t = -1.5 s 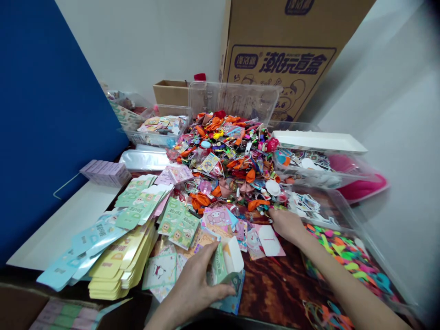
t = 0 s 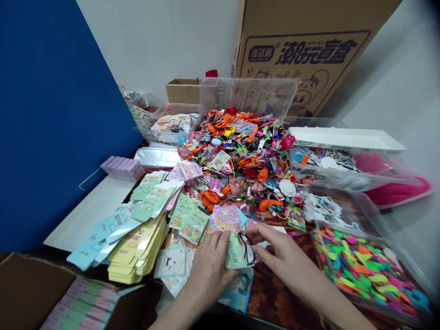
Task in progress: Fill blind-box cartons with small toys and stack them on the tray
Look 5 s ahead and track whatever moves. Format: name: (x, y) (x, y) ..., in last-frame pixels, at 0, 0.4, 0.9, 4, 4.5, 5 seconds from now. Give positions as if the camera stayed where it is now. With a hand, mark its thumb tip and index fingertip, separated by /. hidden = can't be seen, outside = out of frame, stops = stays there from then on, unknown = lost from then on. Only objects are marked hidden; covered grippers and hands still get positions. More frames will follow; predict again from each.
white loop trinket: hidden hidden hidden hidden (325, 208) (407, 252)
right hand: (250, 244)/(242, 240) (250, 238)/(241, 235) (355, 240)/(349, 246) (317, 206)/(319, 204) (321, 204)/(323, 201) (403, 245)/(390, 235)

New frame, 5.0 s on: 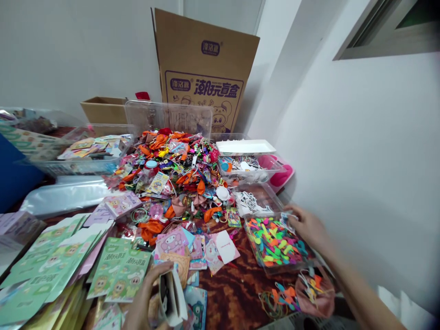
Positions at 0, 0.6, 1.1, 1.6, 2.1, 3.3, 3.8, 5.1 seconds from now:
green blind-box carton: (170, 297) (176, 290) (181, 290) (186, 291) (185, 283) (169, 280) (185, 285) (189, 313)
white loop trinket: (289, 220) (286, 228) (286, 223) (280, 220) (191, 255) (169, 261) hidden hidden
small neon pink and yellow toy: hidden hidden hidden (285, 232) (190, 276) hidden hidden hidden
left hand: (176, 300)/(171, 267) (181, 300)/(174, 264) (183, 306)/(177, 267) (184, 315)/(182, 266) (183, 303)/(179, 266) (173, 295)/(163, 260) (173, 286)/(166, 261) (181, 307)/(176, 278)
right hand: (286, 216)/(280, 211) (279, 230)/(281, 236) (287, 227)/(287, 230) (281, 224)/(283, 226) (193, 266)/(194, 276) (177, 276)/(168, 264) (191, 260)/(189, 257) (182, 275)/(189, 279)

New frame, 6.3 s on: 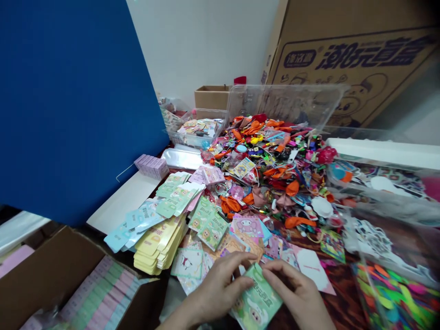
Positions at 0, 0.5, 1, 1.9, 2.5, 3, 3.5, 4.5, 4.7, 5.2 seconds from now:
green blind-box carton: (257, 299) (256, 298) (229, 244) (214, 231) stops
green blind-box carton: (178, 199) (178, 199) (178, 199) (178, 199) (179, 196) (192, 200) (242, 283) (265, 299) (266, 307) (262, 308)
left hand: (252, 280)/(259, 259) (249, 279)/(252, 253) (231, 270)/(227, 231) (192, 215)/(192, 203) (190, 201)/(171, 184) (192, 216)/(183, 187) (253, 317)/(251, 285) (257, 280)/(254, 248) (260, 287)/(264, 275) (255, 291)/(254, 254)
right hand: (260, 268)/(261, 276) (260, 275)/(252, 275) (235, 228)/(232, 224) (223, 235)/(221, 219) (241, 245)/(236, 239) (240, 244)/(237, 228) (250, 274)/(250, 283) (277, 273)/(279, 262) (275, 276)/(278, 285) (275, 278)/(270, 279)

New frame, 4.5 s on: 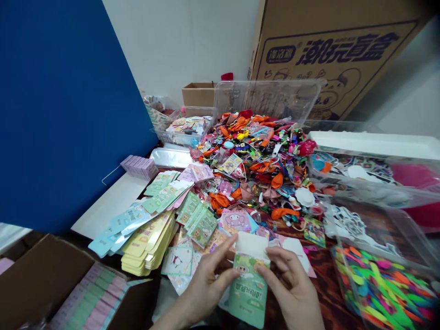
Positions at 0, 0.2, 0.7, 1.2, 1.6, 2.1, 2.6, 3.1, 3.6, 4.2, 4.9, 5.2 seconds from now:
green blind-box carton: (249, 287) (250, 294) (246, 296) (242, 306) (233, 304) (232, 260) (228, 255) (230, 254) (230, 261) (238, 271) (234, 262) (235, 260)
pink cartoon character card: (236, 222) (236, 222) (236, 222) (236, 222) (236, 222) (236, 222) (236, 220) (248, 217) (260, 263) (269, 268) (266, 263) (263, 259)
left hand: (241, 270)/(239, 240) (244, 276)/(248, 265) (240, 281)/(239, 246) (240, 291)/(244, 252) (235, 283)/(243, 260) (243, 278)/(229, 233) (223, 278)/(226, 238) (223, 277)/(226, 235) (214, 273)/(228, 239) (220, 282)/(238, 246) (220, 274)/(234, 240) (221, 277)/(232, 240)
right hand: (260, 262)/(263, 251) (258, 265)/(262, 273) (258, 267)/(254, 268) (249, 269)/(252, 278) (253, 287)/(244, 278) (243, 251)/(241, 253) (246, 227)/(241, 214) (256, 213)/(262, 218) (260, 244)/(270, 257) (259, 244)/(271, 252) (264, 235)/(269, 245) (269, 239)/(270, 250)

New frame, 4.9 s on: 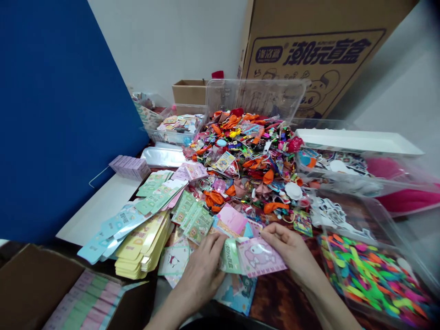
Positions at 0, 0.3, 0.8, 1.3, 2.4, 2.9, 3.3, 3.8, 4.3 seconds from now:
green blind-box carton: (230, 257) (231, 255) (231, 251) (238, 248) (230, 248) (233, 249) (235, 249) (238, 250) (243, 245)
pink cartoon character card: (261, 256) (257, 252) (242, 247) (244, 245) hidden hidden hidden (240, 249) (246, 244)
round white badge: (294, 191) (294, 191) (294, 191) (291, 185) (253, 235) (215, 65) hidden hidden hidden
left hand: (217, 270)/(230, 236) (218, 272)/(228, 236) (223, 270)/(229, 233) (228, 268)/(231, 230) (215, 265)/(223, 231) unknown
right hand: (258, 229)/(263, 238) (262, 232)/(264, 243) (250, 237)/(252, 245) (282, 188)/(286, 186) (254, 227)/(259, 234) (235, 85)/(232, 91) (256, 131)/(251, 128) (299, 210)/(297, 215) (271, 197)/(275, 193)

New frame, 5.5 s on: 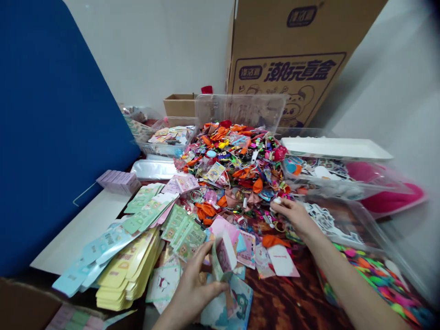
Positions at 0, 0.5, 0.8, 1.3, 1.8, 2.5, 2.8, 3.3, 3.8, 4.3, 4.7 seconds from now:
green blind-box carton: (222, 258) (228, 262) (230, 267) (229, 281) (234, 267) (231, 264) (230, 264) (233, 259) (245, 279) (245, 276) (236, 270)
pink cartoon character card: (223, 255) (229, 258) (231, 262) (236, 262) (239, 261) (238, 259) (238, 257) (237, 256) (248, 278) (247, 274) hidden
pink hair tie with white charm: (276, 204) (270, 219) (263, 225) (246, 236) (275, 235) (242, 249) (240, 247) hidden hidden hidden hidden
white loop trinket: hidden hidden hidden hidden hidden hidden hidden hidden hidden (330, 223) (376, 238)
left hand: (229, 282)/(218, 239) (233, 290)/(224, 244) (238, 301)/(229, 249) (234, 316)/(241, 259) (230, 292)/(228, 245) (220, 283)/(225, 244) (219, 282)/(225, 245) (225, 271)/(223, 240) (229, 284)/(238, 252) (235, 293)/(238, 251) (232, 287)/(229, 249)
right hand: (267, 203)/(272, 207) (266, 219)/(264, 218) (261, 224)/(257, 225) (239, 241)/(238, 238) (273, 234)/(265, 228) (245, 257)/(239, 243) (245, 264)/(230, 252) (288, 256)/(277, 252) (319, 214)/(323, 213) (327, 214)/(331, 218) (371, 228)/(370, 232)

